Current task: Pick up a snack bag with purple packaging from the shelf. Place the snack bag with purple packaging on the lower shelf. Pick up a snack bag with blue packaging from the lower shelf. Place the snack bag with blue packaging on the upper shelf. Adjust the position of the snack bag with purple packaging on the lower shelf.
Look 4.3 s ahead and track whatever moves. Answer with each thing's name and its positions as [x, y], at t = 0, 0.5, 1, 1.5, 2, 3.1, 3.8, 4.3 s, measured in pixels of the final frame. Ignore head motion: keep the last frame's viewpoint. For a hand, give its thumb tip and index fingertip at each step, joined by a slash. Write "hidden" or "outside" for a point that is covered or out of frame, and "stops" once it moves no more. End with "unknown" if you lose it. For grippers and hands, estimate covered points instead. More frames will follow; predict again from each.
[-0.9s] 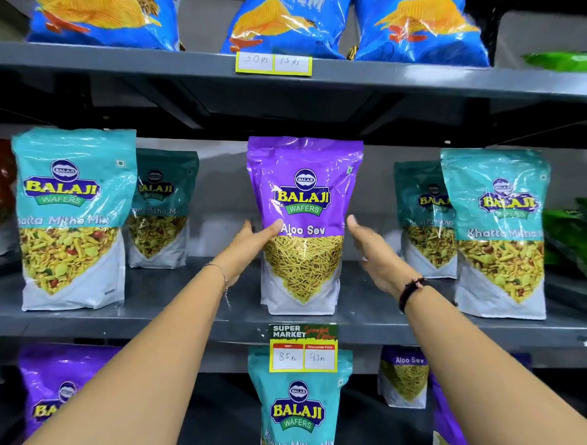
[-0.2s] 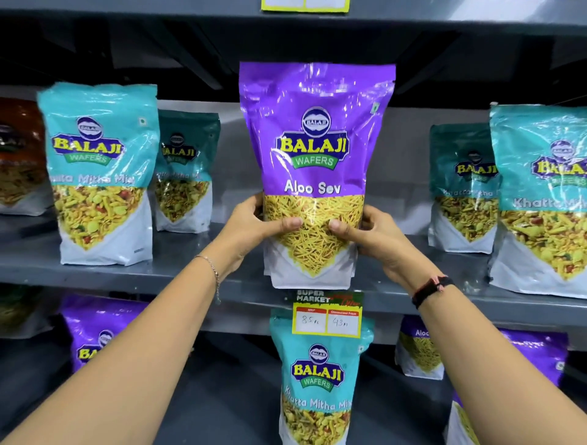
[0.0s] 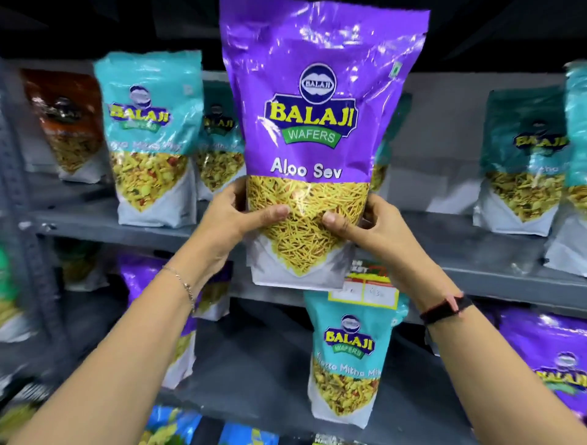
purple Aloo Sev snack bag: [312, 147] [223, 312] [250, 319] [259, 331] stops
teal-blue Khatta Mitha snack bag: [349, 356] [349, 356] [349, 356] [349, 356] [355, 341] [387, 183] [378, 159] [373, 223]
left hand: [290, 215]/[277, 187] [218, 378]/[205, 337] [242, 362]/[237, 338] [239, 352]/[215, 326] [334, 392]/[314, 342] [352, 287]/[322, 231] [355, 192]/[335, 179] [248, 318]/[245, 303]
right hand: [325, 220]/[329, 198] [231, 379]/[250, 343] [251, 366]/[273, 342] [268, 377]/[292, 346] [346, 405]/[364, 362] [383, 304]/[417, 250] [384, 204]/[401, 180] [309, 358]/[316, 335]

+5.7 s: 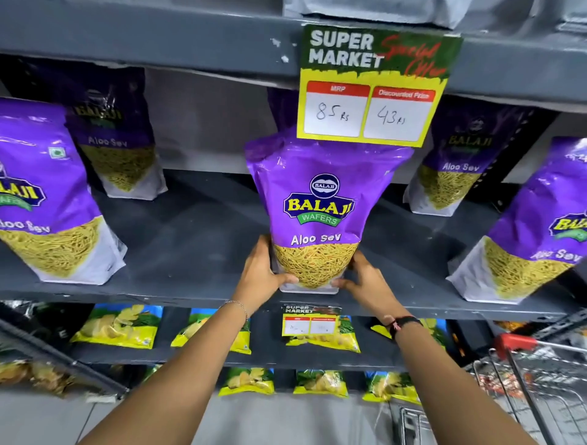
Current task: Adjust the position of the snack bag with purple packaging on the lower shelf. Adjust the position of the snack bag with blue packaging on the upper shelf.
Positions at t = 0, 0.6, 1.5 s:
teal-blue Khatta Mitha snack bag: [376, 9] [376, 9] outside
left hand: [299, 277]/[279, 241] [290, 258]/[258, 212] outside
right hand: [331, 280]/[339, 253] [351, 262]/[372, 219] outside

